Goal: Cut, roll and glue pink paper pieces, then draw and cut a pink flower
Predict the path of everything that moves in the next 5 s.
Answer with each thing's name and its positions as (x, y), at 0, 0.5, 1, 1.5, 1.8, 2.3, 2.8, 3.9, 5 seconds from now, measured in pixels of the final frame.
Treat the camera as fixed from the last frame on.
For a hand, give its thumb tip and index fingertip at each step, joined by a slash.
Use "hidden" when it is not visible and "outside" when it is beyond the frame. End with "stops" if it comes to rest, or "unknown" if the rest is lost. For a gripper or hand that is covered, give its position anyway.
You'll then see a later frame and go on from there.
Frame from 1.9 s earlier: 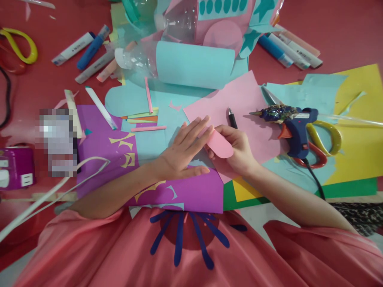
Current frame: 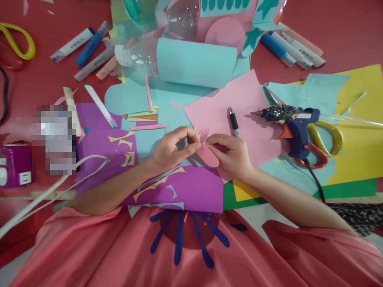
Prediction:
small rounded pink paper piece: (208, 153) (203, 158) (203, 151) (199, 142) (198, 141) (198, 142) (198, 142) (201, 139) (201, 141)
left hand: (202, 143)/(194, 148) (202, 144)/(194, 150) (194, 137)/(188, 146) (194, 137)/(198, 133) (195, 134)/(197, 136) (193, 136)/(194, 138) (197, 135)/(188, 137) (196, 139)/(192, 129) (200, 148)/(199, 151)
right hand: (200, 145)/(201, 154) (198, 147)/(198, 157) (205, 141)/(203, 157) (200, 141)/(206, 152) (201, 139)/(206, 152) (200, 139)/(208, 155) (203, 139)/(210, 155) (205, 136)/(211, 152) (202, 149)/(199, 151)

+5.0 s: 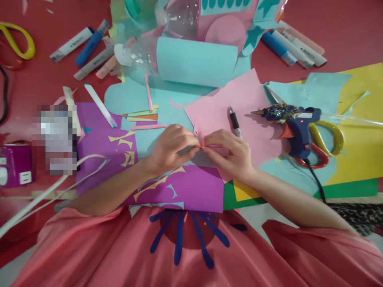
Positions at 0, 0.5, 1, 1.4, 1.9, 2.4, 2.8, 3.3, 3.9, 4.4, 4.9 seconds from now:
left hand: (200, 148)/(200, 151) (201, 148)/(199, 150) (204, 153)/(198, 114) (207, 160)/(214, 127) (206, 161)/(215, 125) (199, 145)/(211, 136) (198, 143)/(206, 142) (194, 143)/(203, 143) (199, 146)/(204, 148) (201, 145)/(199, 146) (201, 144)/(199, 143)
right hand: (203, 148)/(200, 151) (203, 148)/(200, 151) (208, 140)/(209, 144) (210, 138)/(211, 140) (209, 137)/(212, 139) (206, 140)/(208, 140) (201, 144)/(203, 145) (202, 145)/(205, 143) (203, 145)/(198, 150) (199, 146)/(201, 149) (202, 142)/(202, 147)

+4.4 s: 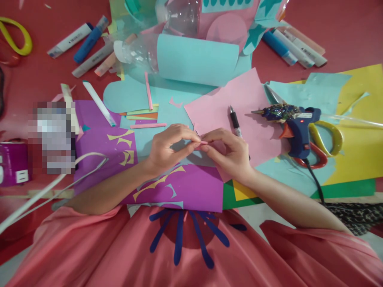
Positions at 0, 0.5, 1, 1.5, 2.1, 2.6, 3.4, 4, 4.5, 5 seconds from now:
small rounded pink paper piece: (203, 143) (199, 146) (198, 144) (200, 143) (201, 141) (201, 141) (201, 143) (201, 145) (198, 144) (171, 104)
left hand: (201, 144)/(200, 145) (201, 143)/(199, 142) (198, 139)/(200, 139) (200, 138)/(199, 136) (202, 139)/(196, 139) (198, 140)/(197, 143) (200, 144)/(199, 147) (200, 145)/(198, 147) (196, 138)/(194, 143) (166, 104)/(170, 94)
right hand: (199, 145)/(201, 149) (203, 142)/(202, 147) (204, 139)/(202, 145) (205, 139)/(203, 143) (205, 139)/(201, 144) (205, 143)/(200, 145) (204, 144)/(198, 147) (204, 144)/(201, 149) (208, 138)/(206, 144) (219, 129)/(215, 137)

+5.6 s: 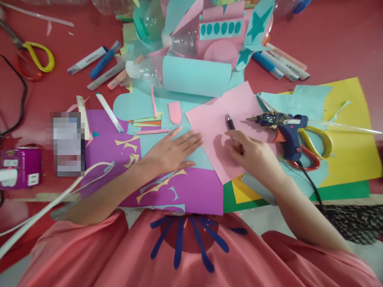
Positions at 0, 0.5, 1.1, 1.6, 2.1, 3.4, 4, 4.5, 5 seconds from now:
pink paper sheet: (224, 128) (230, 131) (209, 139) (187, 155) (197, 172) (209, 169) (203, 170) stops
black pen: (231, 126) (243, 140) (246, 144) (246, 145) (258, 149) stops
left hand: (194, 161)/(203, 142) (200, 157)/(210, 148) (183, 137)/(184, 133) (158, 154)/(158, 140) (166, 170)/(173, 155) (205, 181)/(209, 159) (203, 177)/(205, 151) (203, 177)/(201, 150) (202, 177)/(201, 151)
right hand: (231, 145)/(224, 136) (245, 154)/(245, 143) (250, 162)/(245, 149) (249, 161)/(244, 149) (206, 163)/(205, 139) (221, 151)/(209, 149) (209, 165)/(205, 155) stops

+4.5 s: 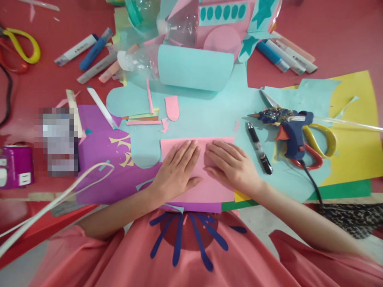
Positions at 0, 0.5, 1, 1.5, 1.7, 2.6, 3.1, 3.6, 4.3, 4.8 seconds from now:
dark blue hot glue gun: (291, 124) (291, 124) (291, 124) (291, 124) (291, 124) (291, 124) (291, 124) (291, 124) (345, 77) (314, 93)
left hand: (201, 176)/(199, 148) (200, 176)/(199, 149) (201, 176)/(200, 148) (197, 168)/(198, 151) (192, 168)/(196, 150) (168, 164)/(171, 146) (187, 157)/(188, 142) (177, 144)/(185, 140) (176, 142)/(184, 139) (173, 140)/(182, 137)
right hand: (206, 166)/(204, 155) (205, 167)/(204, 155) (207, 163)/(204, 157) (205, 159)/(202, 158) (209, 157)/(203, 150) (231, 157)/(228, 142) (225, 162)/(222, 147) (320, 141)/(318, 136) (325, 113)/(340, 118) (303, 138)/(310, 131)

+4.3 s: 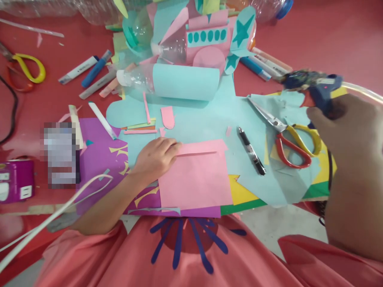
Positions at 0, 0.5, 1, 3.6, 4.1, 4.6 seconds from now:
pink paper sheet: (195, 174) (195, 174) (162, 80) (181, 82) (185, 85) (183, 85)
dark blue hot glue gun: (316, 86) (288, 103) stops
scissors with red and yellow handles: (284, 130) (284, 130) (283, 130) (239, 178) hidden hidden
left hand: (173, 149)/(181, 145) (170, 147)/(179, 144) (136, 122)/(142, 113) (169, 134)/(167, 127) (171, 137)/(172, 131) (172, 137)/(172, 133)
right hand: (308, 116)/(321, 120) (292, 139)/(298, 132) (283, 145)/(288, 125) (238, 184)/(240, 193) unknown

